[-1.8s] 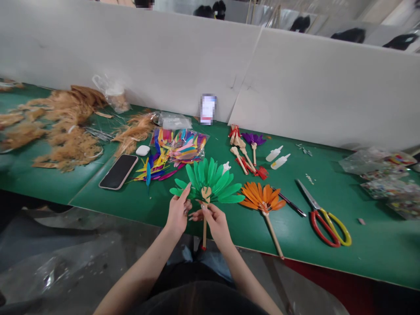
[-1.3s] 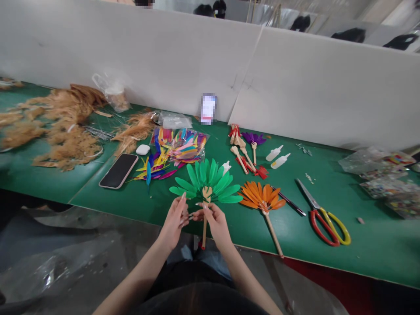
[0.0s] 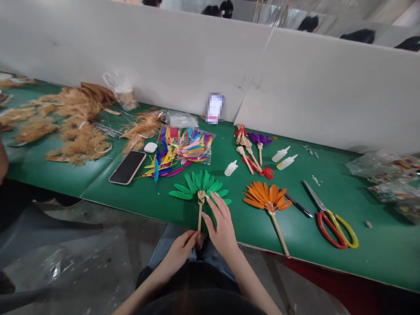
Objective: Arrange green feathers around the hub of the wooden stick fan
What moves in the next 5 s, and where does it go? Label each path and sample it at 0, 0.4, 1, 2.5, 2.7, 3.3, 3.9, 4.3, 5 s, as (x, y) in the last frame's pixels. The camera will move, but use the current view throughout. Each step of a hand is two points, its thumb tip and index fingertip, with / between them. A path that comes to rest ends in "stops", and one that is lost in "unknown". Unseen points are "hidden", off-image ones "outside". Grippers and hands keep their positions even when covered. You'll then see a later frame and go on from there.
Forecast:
clear bag of multicolored feathers: (192, 147) (192, 147) (192, 147) (192, 147) (192, 147) (191, 146) (179, 129) (163, 147) (163, 147)
left hand: (200, 234)/(201, 242) (190, 233)/(193, 237) (190, 231)/(193, 237) (188, 229)/(192, 237) (177, 216)/(182, 221) (178, 145)/(171, 139) (161, 132)/(160, 132) (147, 149)/(145, 147) (191, 147)/(187, 138)
right hand: (206, 215)/(205, 199) (201, 199)/(203, 184) (199, 201)/(198, 187) (202, 201)/(198, 188) (207, 200)/(205, 187) (212, 198)/(210, 198) (215, 198)/(211, 198) stops

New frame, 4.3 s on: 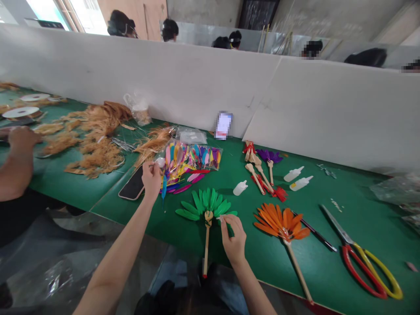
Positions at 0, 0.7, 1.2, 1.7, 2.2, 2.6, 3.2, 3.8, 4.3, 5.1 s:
clear bag of multicolored feathers: (196, 157) (196, 154) (196, 138) (234, 189) (233, 192) (230, 196) (227, 200) (224, 201) (223, 201) (209, 206)
left hand: (158, 165)/(156, 163) (200, 163)/(196, 153) (191, 145)/(194, 141) (217, 196)/(221, 187) (203, 203)/(200, 208) (196, 202)/(193, 208) (196, 207)/(198, 201) (194, 207)/(199, 202) (192, 200)/(195, 194) (181, 202)/(182, 200)
right hand: (224, 221)/(221, 221) (226, 220)/(222, 221) (226, 223)/(223, 223) (239, 189)/(230, 182) (240, 194)/(235, 188) (237, 195)/(233, 194) (235, 197)/(229, 192) (232, 201)/(227, 194) (224, 204)/(218, 197) (206, 211)/(204, 205)

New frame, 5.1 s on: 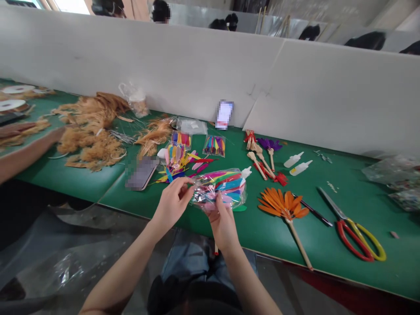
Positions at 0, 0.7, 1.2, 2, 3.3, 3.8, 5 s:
clear bag of multicolored feathers: (219, 189) (217, 192) (225, 180) hidden (212, 152) stops
single green feather: hidden (203, 184) (197, 177) hidden (192, 176) (202, 183) (204, 188)
left hand: (193, 186)/(193, 185) (192, 187)/(193, 193) (179, 186)/(180, 188) (174, 197)/(175, 201) (190, 169)/(193, 166) (201, 177)/(201, 173) (203, 184)/(203, 179)
right hand: (218, 194)/(215, 188) (213, 196)/(210, 194) (224, 179)/(220, 179) unknown

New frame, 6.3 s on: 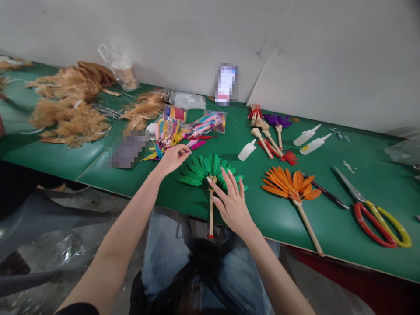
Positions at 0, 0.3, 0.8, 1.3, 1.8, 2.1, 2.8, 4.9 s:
green feather fan with wooden handle: (212, 179) (212, 179) (212, 179) (212, 179) (212, 179) (212, 179) (226, 175) (238, 191)
left hand: (191, 153)/(190, 154) (189, 152)/(189, 153) (190, 153)/(190, 153) (190, 153)/(190, 154) (176, 161)/(177, 168) (197, 235)/(200, 247) (227, 235)/(226, 238) unknown
right hand: (215, 197)/(209, 180) (221, 194)/(212, 178) (216, 195)/(208, 182) (215, 195)/(208, 181) (242, 198)/(236, 179) (266, 214)/(250, 210) (231, 214)/(226, 194) (245, 196)/(252, 203)

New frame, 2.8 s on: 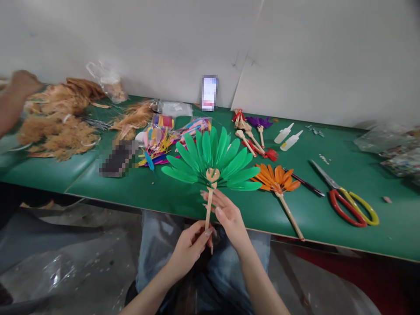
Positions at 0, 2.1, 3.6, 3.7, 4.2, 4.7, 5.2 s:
green feather fan with wooden handle: (213, 175) (222, 188) (206, 179) stops
right hand: (214, 208)/(211, 191) (222, 190)/(231, 196) (232, 196)/(227, 203) (230, 196)/(226, 200) (206, 198)/(204, 179) (198, 194)/(198, 177) (198, 194)/(197, 178)

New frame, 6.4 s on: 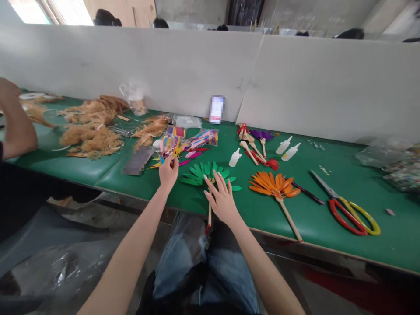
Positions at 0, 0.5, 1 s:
left hand: (177, 159)/(178, 162) (179, 161)/(179, 164) (138, 172)/(118, 164)
right hand: (208, 193)/(206, 178) (212, 190)/(215, 174) (214, 190)/(217, 174)

